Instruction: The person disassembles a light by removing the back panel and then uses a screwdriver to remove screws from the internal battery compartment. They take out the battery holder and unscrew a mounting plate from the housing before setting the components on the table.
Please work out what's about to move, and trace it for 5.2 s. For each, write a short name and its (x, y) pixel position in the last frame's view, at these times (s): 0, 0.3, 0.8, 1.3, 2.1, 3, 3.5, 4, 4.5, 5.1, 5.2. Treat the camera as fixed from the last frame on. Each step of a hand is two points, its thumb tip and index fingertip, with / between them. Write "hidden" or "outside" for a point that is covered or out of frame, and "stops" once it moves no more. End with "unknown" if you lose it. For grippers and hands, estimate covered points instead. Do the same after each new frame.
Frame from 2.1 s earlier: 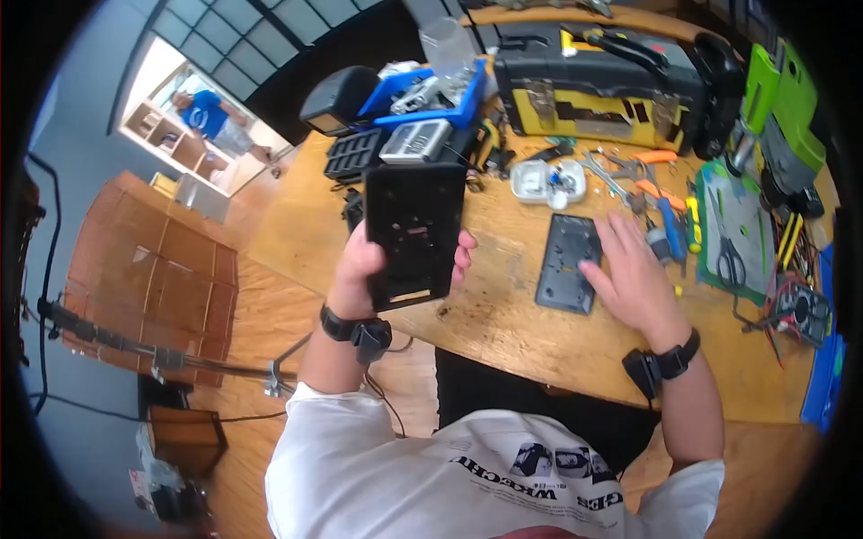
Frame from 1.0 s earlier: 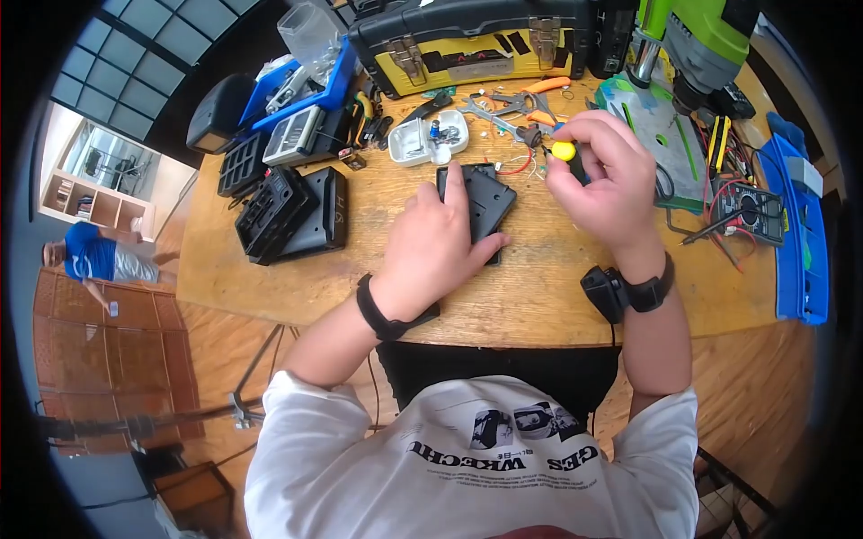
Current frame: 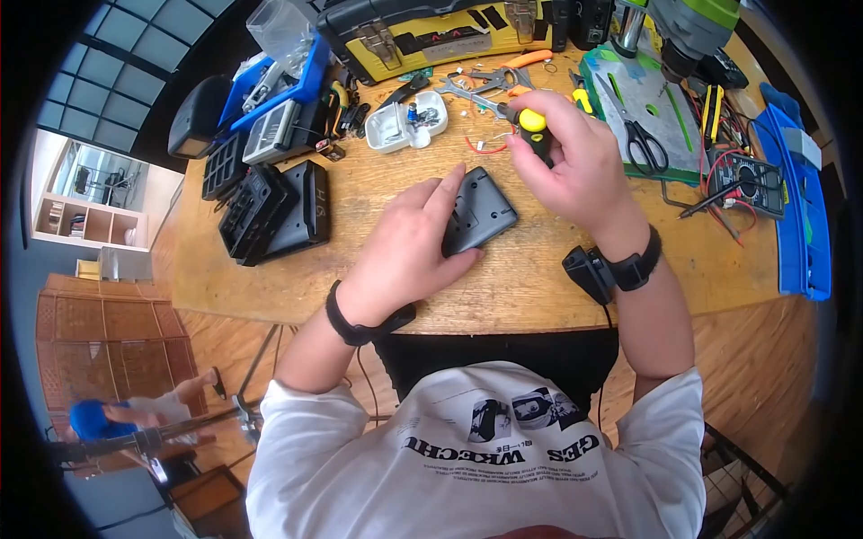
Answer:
flat black plastic cover plate: (469, 216) (472, 212) (475, 211) (471, 213) (450, 225) (447, 222) (445, 221) (268, 134) (242, 149) stops
black mounting plate with raised rim: hidden hidden hidden hidden (468, 222) (472, 233) (475, 240) (450, 233) stops
black LED light panel: (256, 213) (256, 213) (256, 213) (256, 213) (256, 213) (256, 213) (256, 213) (256, 213) (259, 203) (303, 207) (320, 209)
left hand: (473, 253)/(464, 163) (475, 249)/(461, 163) (479, 247)/(469, 162) (471, 257)/(459, 161) (451, 263)/(438, 202) (450, 266)/(429, 191) (455, 270)/(434, 191) (280, 155)/(255, 116) (266, 238)/(234, 188) (301, 255)/(247, 190) (321, 264)/(266, 187)

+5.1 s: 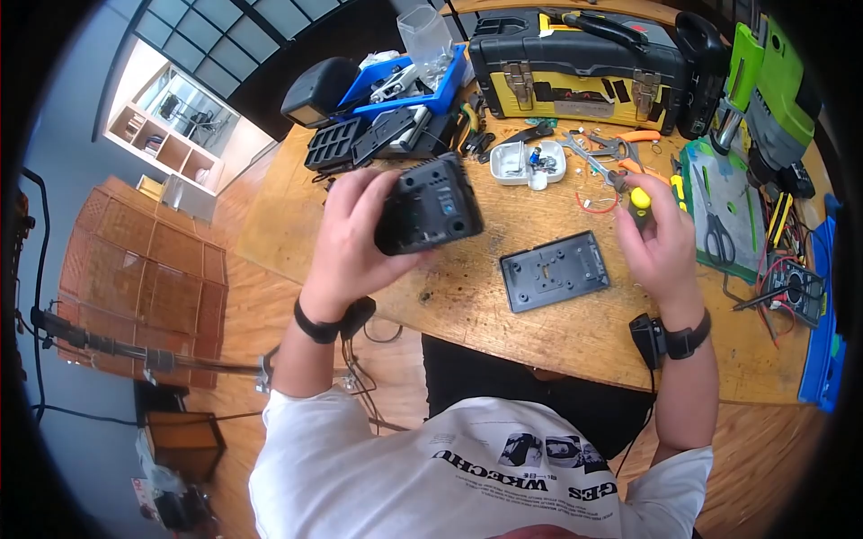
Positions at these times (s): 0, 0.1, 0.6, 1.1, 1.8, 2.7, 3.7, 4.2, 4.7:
black mounting plate with raised rim: (554, 271) (554, 271) (554, 271) (554, 271) (554, 271) (554, 271) (550, 271) (553, 250) (561, 195)
green and yellow screwdriver: (641, 213) (641, 211) (640, 214) (639, 213) (640, 213) (637, 214) (595, 272) (576, 277) (595, 252)
black LED light panel: (423, 206) (443, 214) (472, 234) (478, 248) (459, 235) (457, 221) (443, 262) (456, 299) (528, 293)
left hand: (417, 248)/(394, 171) (437, 262)/(419, 176) (463, 272)/(465, 196) (463, 285)/(472, 212) (392, 206)/(443, 197) (457, 256)/(438, 187) (438, 286)/(426, 217) (445, 328)/(453, 252) (516, 328)/(527, 255)
right hand: (623, 211)/(631, 179) (625, 210)/(631, 179) (624, 210)/(630, 181) (624, 210)/(630, 179) (622, 211)/(629, 179) (623, 211)/(627, 180) (596, 279)/(587, 264) (592, 281)/(575, 263) (605, 247)/(588, 229)

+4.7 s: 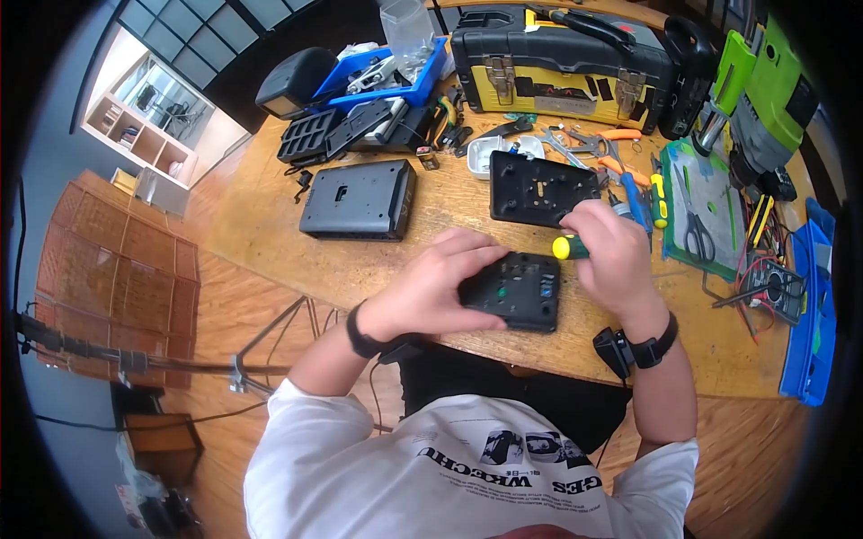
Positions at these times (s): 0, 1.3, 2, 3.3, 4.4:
black mounting plate with raised rim: (542, 190) (344, 196) (341, 189) stops
green and yellow screwdriver: (576, 248) (583, 250) (602, 237) (631, 223) (621, 229)
black LED light panel: (507, 290) (531, 273) (531, 273) (529, 253) (513, 221)
left hand: (494, 325)/(505, 250) (304, 193)/(305, 192) (378, 200)/(375, 189) (485, 293)/(494, 213) (548, 263)/(577, 227)
right hand: (585, 243)/(569, 225) (583, 248)/(577, 224) (583, 226)/(588, 208) (597, 206)/(613, 214) (620, 203)/(630, 193)

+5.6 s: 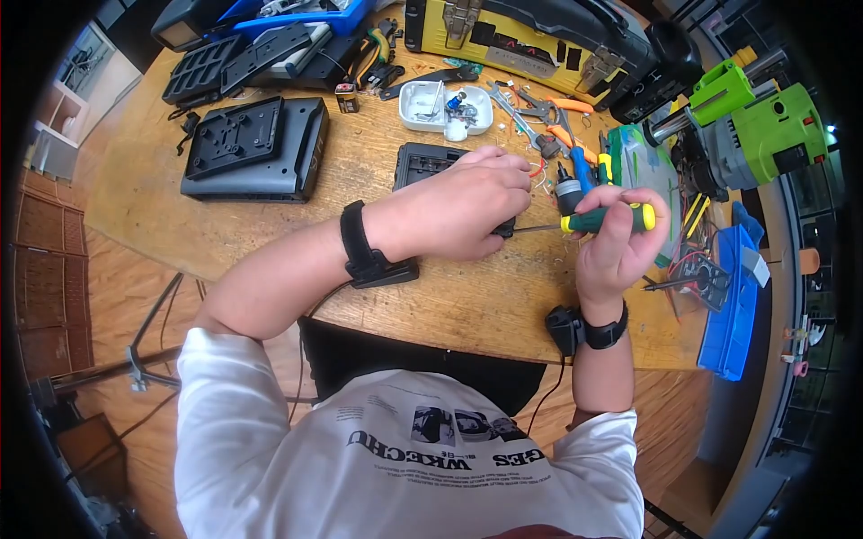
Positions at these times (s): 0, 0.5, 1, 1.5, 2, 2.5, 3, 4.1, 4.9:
green and yellow screwdriver: (589, 221) (586, 226) (584, 221) (542, 221) (555, 226) (559, 221) (563, 216) (586, 218) (579, 223)
black LED light panel: (452, 187) (451, 187) (449, 187) (449, 186) (468, 190) (484, 190) (470, 187) stops
left hand: (496, 238)/(518, 211) (496, 238)/(515, 213) (496, 237)/(514, 214) (500, 236)/(510, 216) (533, 262)/(551, 233) (523, 235)/(530, 221) (530, 235)/(527, 222) (528, 233)/(532, 223) (534, 240)/(535, 226)
right hand: (622, 205)/(626, 188) (613, 207)/(621, 191) (582, 210)/(611, 181) (548, 187)/(592, 211) (559, 173)/(591, 197) (557, 219)/(563, 211) (575, 214)/(588, 197) (581, 233)/(600, 215) (585, 233)/(605, 213)

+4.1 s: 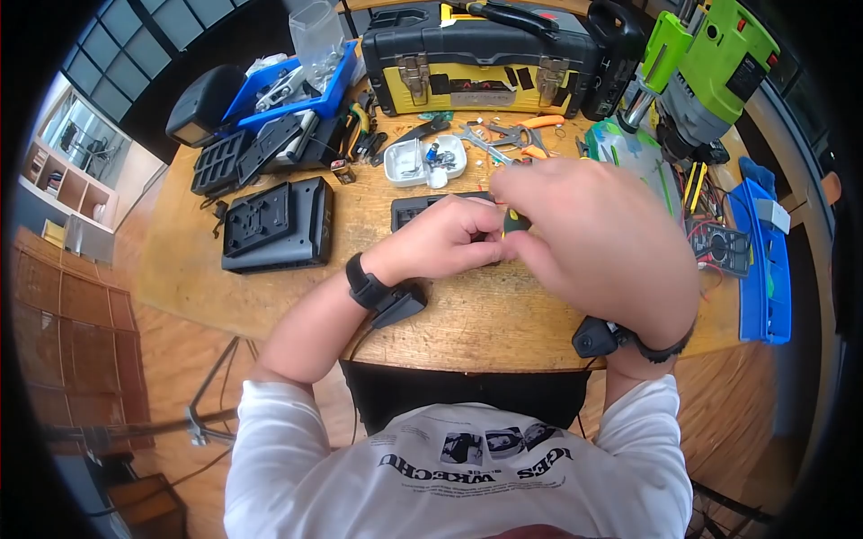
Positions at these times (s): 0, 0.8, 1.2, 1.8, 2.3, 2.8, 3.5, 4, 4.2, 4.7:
green and yellow screwdriver: (514, 224) (513, 230) (519, 223) (517, 232) (521, 222) (516, 234) (514, 243) hidden hidden hidden
right hand: (513, 238)/(528, 217) (520, 237)/(535, 214) (529, 230)/(539, 211) (541, 223)/(547, 205) (520, 232)/(530, 215) (530, 224)/(547, 206) (523, 231)/(546, 211) (513, 234)/(543, 216) (514, 238)/(535, 219) (505, 244)/(521, 226)

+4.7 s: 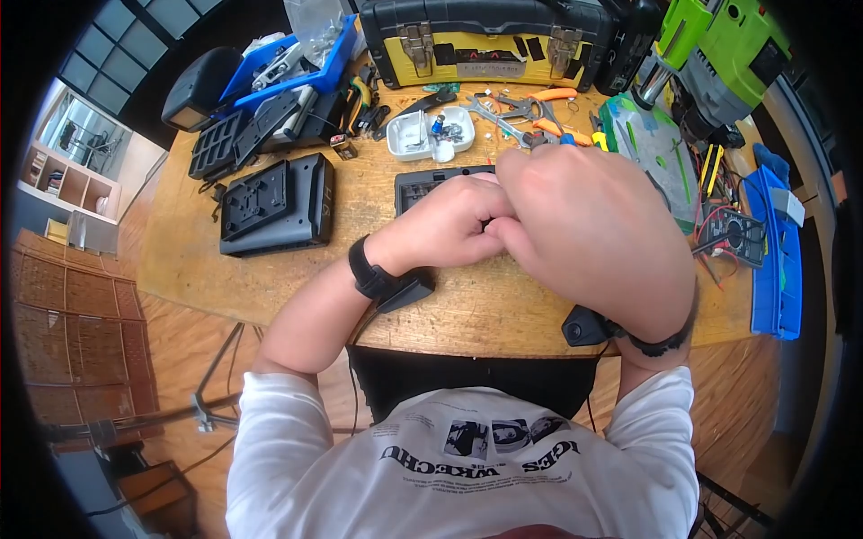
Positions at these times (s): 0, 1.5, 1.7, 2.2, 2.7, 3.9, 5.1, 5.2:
right hand: (519, 222)/(536, 203) (528, 215)/(550, 184) (543, 205)/(559, 183) (549, 205)/(565, 183) (530, 219)/(549, 193) (556, 209)/(576, 182) (551, 208)/(562, 182) (543, 208)/(553, 185)

